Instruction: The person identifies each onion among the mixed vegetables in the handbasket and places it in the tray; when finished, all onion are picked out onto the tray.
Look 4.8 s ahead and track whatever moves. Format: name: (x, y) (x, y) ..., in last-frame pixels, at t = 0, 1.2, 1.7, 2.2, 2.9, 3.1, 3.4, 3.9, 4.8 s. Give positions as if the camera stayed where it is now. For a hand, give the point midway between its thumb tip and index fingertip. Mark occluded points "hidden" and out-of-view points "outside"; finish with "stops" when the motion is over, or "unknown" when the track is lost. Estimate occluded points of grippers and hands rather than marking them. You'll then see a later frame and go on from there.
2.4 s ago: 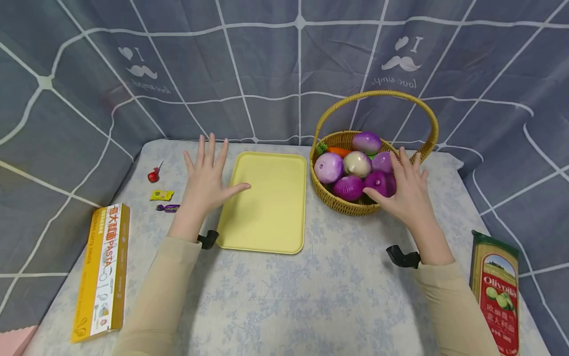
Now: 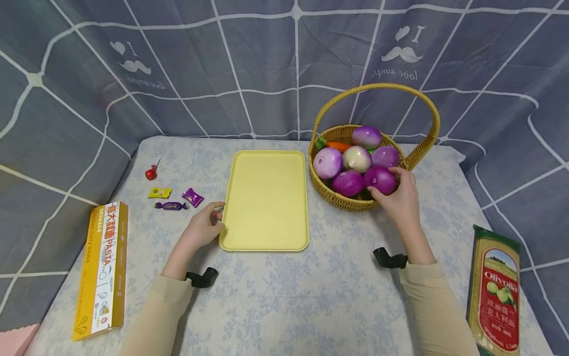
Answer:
dark purple onion: (380, 180) (348, 169) (284, 169) (258, 168) stops
right hand: (378, 179) (350, 166) (283, 165) (257, 164) (254, 164) (255, 164) (256, 166) (260, 169) (335, 165)

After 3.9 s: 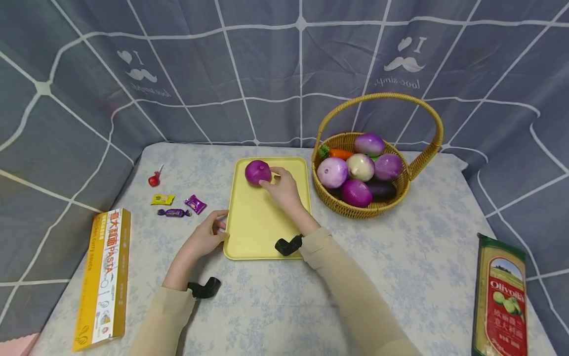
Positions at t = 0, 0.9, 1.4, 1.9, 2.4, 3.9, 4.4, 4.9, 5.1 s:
dark purple onion: (357, 193) (357, 193) (357, 193) (356, 190) (358, 189) (304, 179) (275, 182) (257, 195) (255, 196)
right hand: (263, 175) (339, 172) (360, 182) (355, 187) (356, 187) (305, 175) (273, 179) (252, 193) (249, 196)

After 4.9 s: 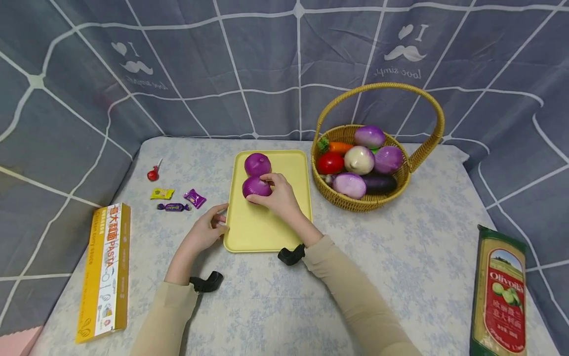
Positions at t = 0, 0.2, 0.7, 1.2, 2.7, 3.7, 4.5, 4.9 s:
right hand: (251, 187) (248, 190) (249, 187) (248, 189) (368, 178) (356, 180) (352, 180) (356, 174)

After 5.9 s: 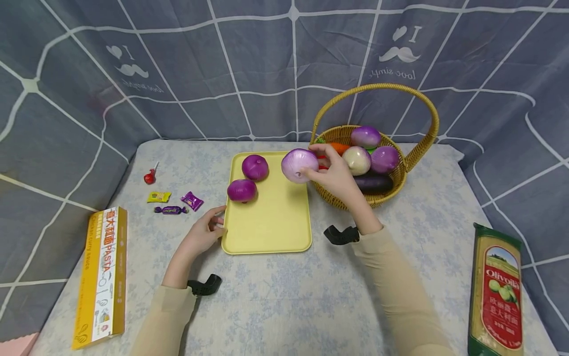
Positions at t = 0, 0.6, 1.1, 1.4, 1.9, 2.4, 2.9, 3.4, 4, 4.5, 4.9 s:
pale lilac onion: (300, 165) (276, 168) (282, 170) stops
right hand: (302, 159) (278, 163) (283, 165) (286, 164) (288, 163) (284, 164) (320, 160) (344, 157) (353, 154) stops

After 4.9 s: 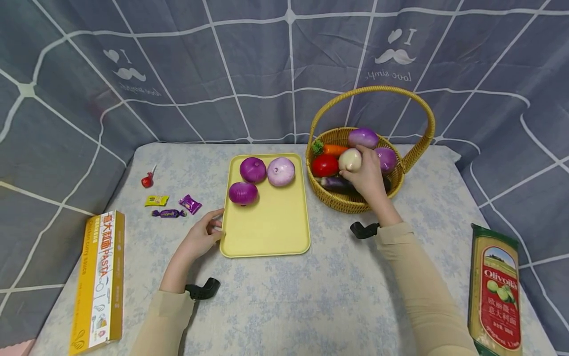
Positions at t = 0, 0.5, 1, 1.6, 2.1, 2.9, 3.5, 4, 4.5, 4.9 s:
white onion: (351, 161) (352, 160) (349, 161) (317, 168) (285, 185) (280, 196) stops
right hand: (347, 158) (349, 157) (349, 157) (318, 163) (283, 181) (278, 192) (283, 187) (283, 187) (297, 184) (336, 169)

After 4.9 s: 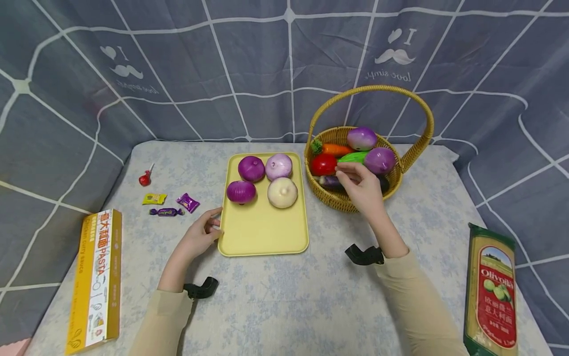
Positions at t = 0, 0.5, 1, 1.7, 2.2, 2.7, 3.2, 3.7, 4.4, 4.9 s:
light purple onion: (380, 160) (380, 160) (378, 159) (377, 159) (374, 159) (374, 159) (371, 159) (360, 162) (322, 176) (282, 199)
right hand: (335, 169) (369, 157) (378, 153) (375, 152) (372, 157) (371, 157) (369, 156) (358, 159) (322, 173) (279, 195)

